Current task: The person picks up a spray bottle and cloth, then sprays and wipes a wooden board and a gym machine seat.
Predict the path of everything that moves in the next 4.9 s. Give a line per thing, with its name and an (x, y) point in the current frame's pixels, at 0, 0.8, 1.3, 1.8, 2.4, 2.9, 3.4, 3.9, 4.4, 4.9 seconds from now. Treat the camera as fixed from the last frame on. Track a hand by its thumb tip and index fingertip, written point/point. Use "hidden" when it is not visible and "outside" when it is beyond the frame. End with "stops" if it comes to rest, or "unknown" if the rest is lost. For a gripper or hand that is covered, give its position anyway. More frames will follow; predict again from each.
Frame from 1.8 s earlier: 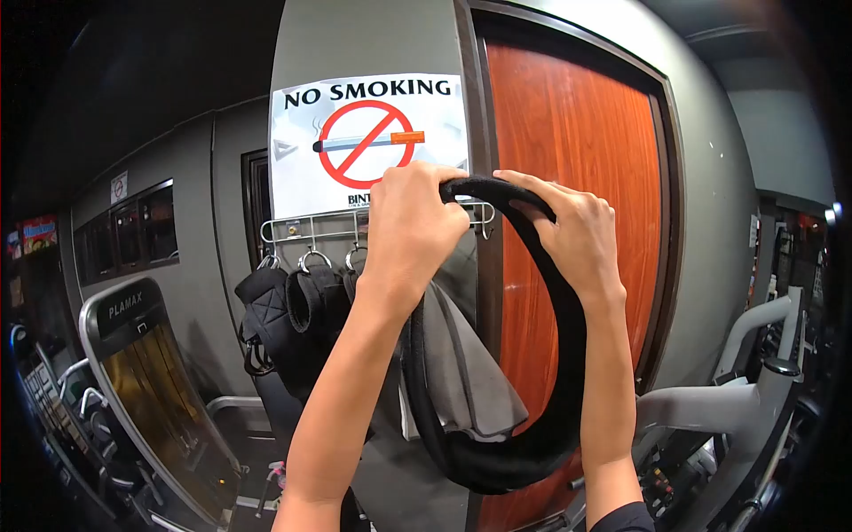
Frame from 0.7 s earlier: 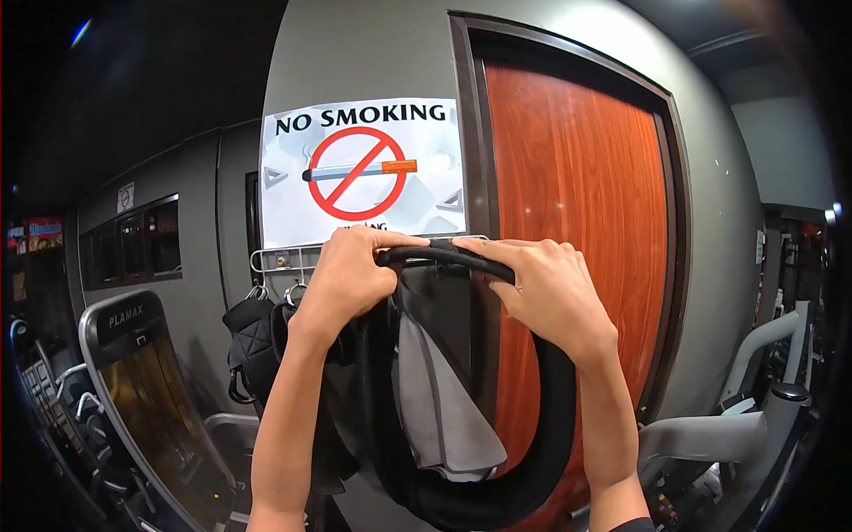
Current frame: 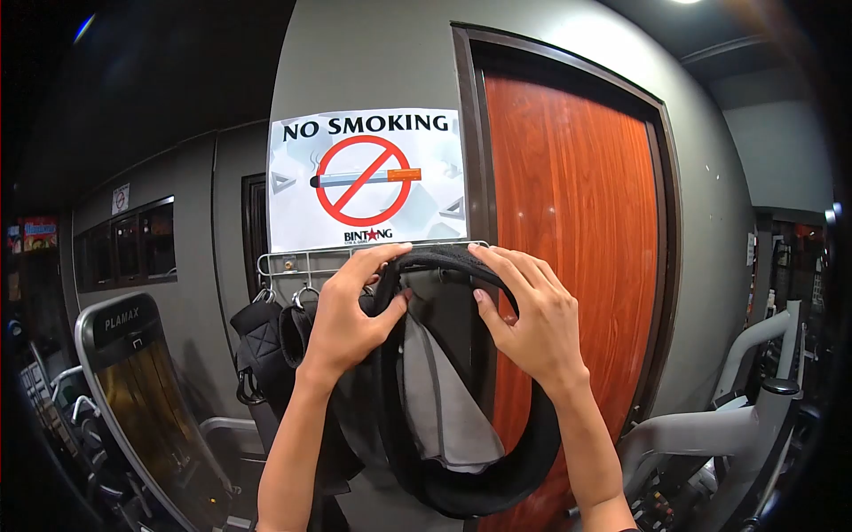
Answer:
black weightlifting belt: (469, 382) (454, 408) stops
left hand: (405, 295)/(405, 244) (340, 433)/(330, 395) outside unknown
right hand: (486, 289)/(481, 248) (371, 478)/(356, 448) outside unknown

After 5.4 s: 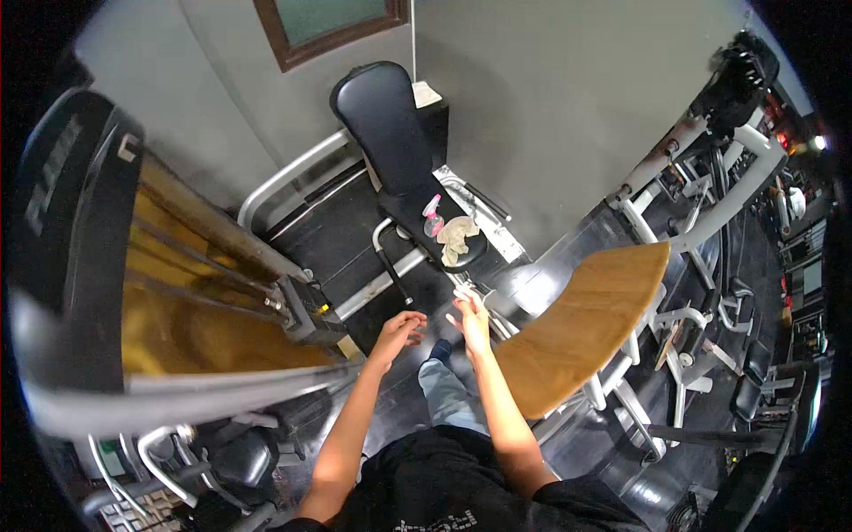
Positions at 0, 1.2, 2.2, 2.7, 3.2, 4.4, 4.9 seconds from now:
pink and white spray bottle: (433, 219) (433, 224) (522, 202) (596, 224) (616, 225) (629, 210) (636, 212)
beige cleaning cloth: (457, 237) (457, 241) (616, 263) (654, 272) (654, 274) (650, 288) (624, 258)
left hand: (416, 316)/(424, 316) (439, 225)/(436, 216) (538, 197)/(533, 200) (617, 231)/(621, 230) (636, 230)/(642, 230) (643, 228)/(646, 233) (648, 230)/(652, 236)
right hand: (459, 297)/(456, 285) (445, 237)/(451, 228) (630, 257)/(632, 259) (660, 264)/(667, 265) (664, 268)/(670, 275) (675, 294)/(672, 301) (626, 251)/(634, 274)

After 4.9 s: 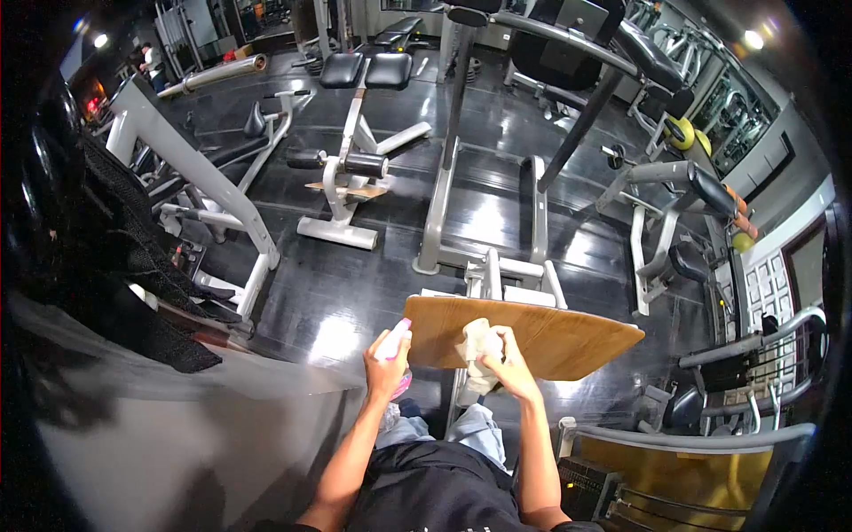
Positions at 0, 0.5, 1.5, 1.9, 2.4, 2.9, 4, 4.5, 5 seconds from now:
pink and white spray bottle: (395, 362) (383, 364) (380, 360) (385, 355) (412, 328) (417, 321) stops
beige cleaning cloth: (478, 351) (442, 335) (423, 319) (437, 329) (441, 328) (466, 314) (481, 332) (479, 331) (502, 321)
left hand: (408, 334)/(407, 321) (398, 338)/(396, 323) (393, 333)/(394, 324) (394, 329)/(396, 318) (429, 307)/(432, 294) (433, 300)/(435, 295) (433, 302)/(436, 297) (432, 303)/(434, 298) (428, 298)/(431, 295)
right hand: (479, 356)/(489, 329) (437, 343)/(447, 320) (416, 323)/(423, 301) (432, 337)/(434, 316) (439, 340)/(441, 316) (455, 317)/(466, 297) (474, 332)/(483, 317) (473, 330)/(484, 316) (493, 316)/(511, 301)

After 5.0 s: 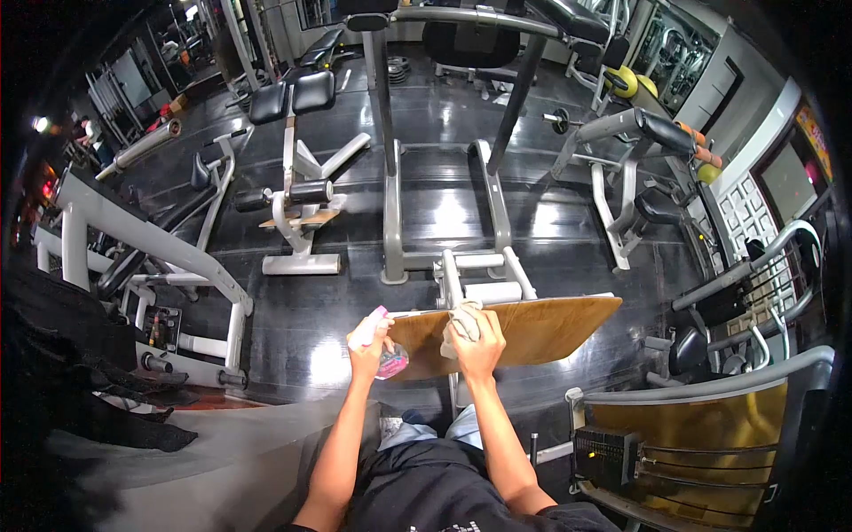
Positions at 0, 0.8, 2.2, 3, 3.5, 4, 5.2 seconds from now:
pink and white spray bottle: (381, 344) (429, 336) (427, 336) (437, 336) (499, 325) stops
beige cleaning cloth: (462, 327) (477, 329) (504, 329) (516, 335) (536, 319) (550, 317) (562, 324)
left hand: (384, 321)/(387, 316) (445, 317)/(447, 306) (442, 318)/(444, 308) (454, 314)/(450, 304) (511, 303)/(509, 293) stops
right hand: (452, 324)/(465, 305) (465, 333)/(478, 316) (495, 328)/(508, 314) (509, 335)/(519, 319) (527, 325)/(535, 308) (542, 324)/(549, 305) (553, 330)/(560, 315)

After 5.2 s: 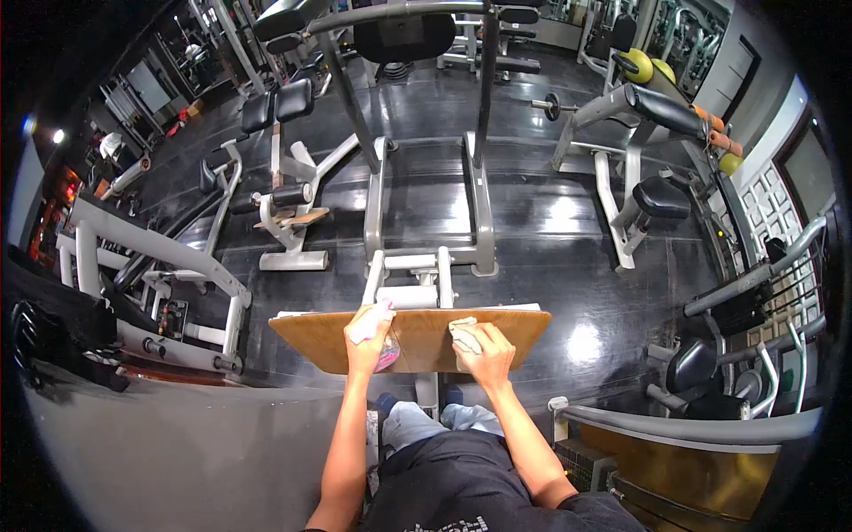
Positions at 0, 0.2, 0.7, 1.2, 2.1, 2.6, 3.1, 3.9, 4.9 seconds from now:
pink and white spray bottle: (377, 338) (382, 337) (423, 333) (422, 335) (426, 335) (467, 331) (471, 329) (469, 332) (446, 347)
beige cleaning cloth: (465, 338) (465, 325) (479, 336) (482, 342) (513, 335) (520, 343) (525, 334) (528, 338) (517, 345)
left hand: (391, 313)/(390, 305) (395, 313)/(395, 305) (445, 317)/(447, 306) (442, 319)/(444, 307) (445, 317)/(445, 306) (491, 317)/(490, 310) (494, 321)/(497, 308) (488, 325)/(492, 312) (466, 339)/(470, 331)
right hand: (456, 343)/(461, 327) (455, 327)/(464, 309) (470, 337)/(479, 322) (475, 342)/(483, 330) (505, 331)/(517, 320) (510, 341)/(521, 331) (518, 330)/(534, 322) (533, 327)/(546, 324) (516, 338)/(528, 332)

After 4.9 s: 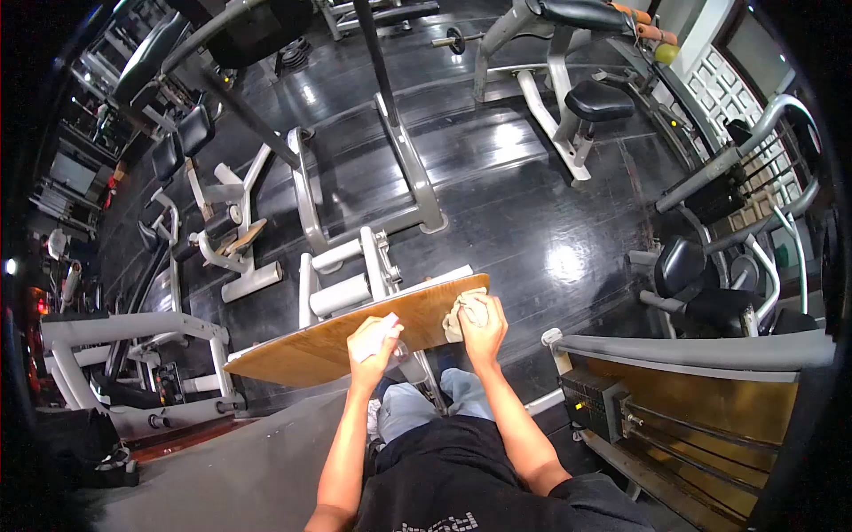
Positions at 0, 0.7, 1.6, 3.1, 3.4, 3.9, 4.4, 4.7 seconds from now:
pink and white spray bottle: (381, 344) (389, 362) (368, 384) (313, 405) (302, 409) (284, 410) (280, 407) (276, 405)
beige cleaning cloth: (465, 313) (454, 323) (421, 330) (401, 344) (377, 341) (363, 347) (358, 361) (338, 355)
left hand: (399, 329)/(401, 319) (401, 341)/(399, 346) (376, 363)/(377, 361) (321, 386)/(324, 388) (310, 391)/(313, 389) (290, 392)/(294, 392) (287, 389)/(290, 390) (283, 388)/(286, 391)
right hand: (461, 306)/(473, 296) (449, 314)/(457, 304) (414, 328)/(416, 315) (396, 342)/(400, 329) (370, 335)/(382, 318) (366, 327)/(381, 323) (364, 341)/(379, 340) (343, 337)/(357, 333)

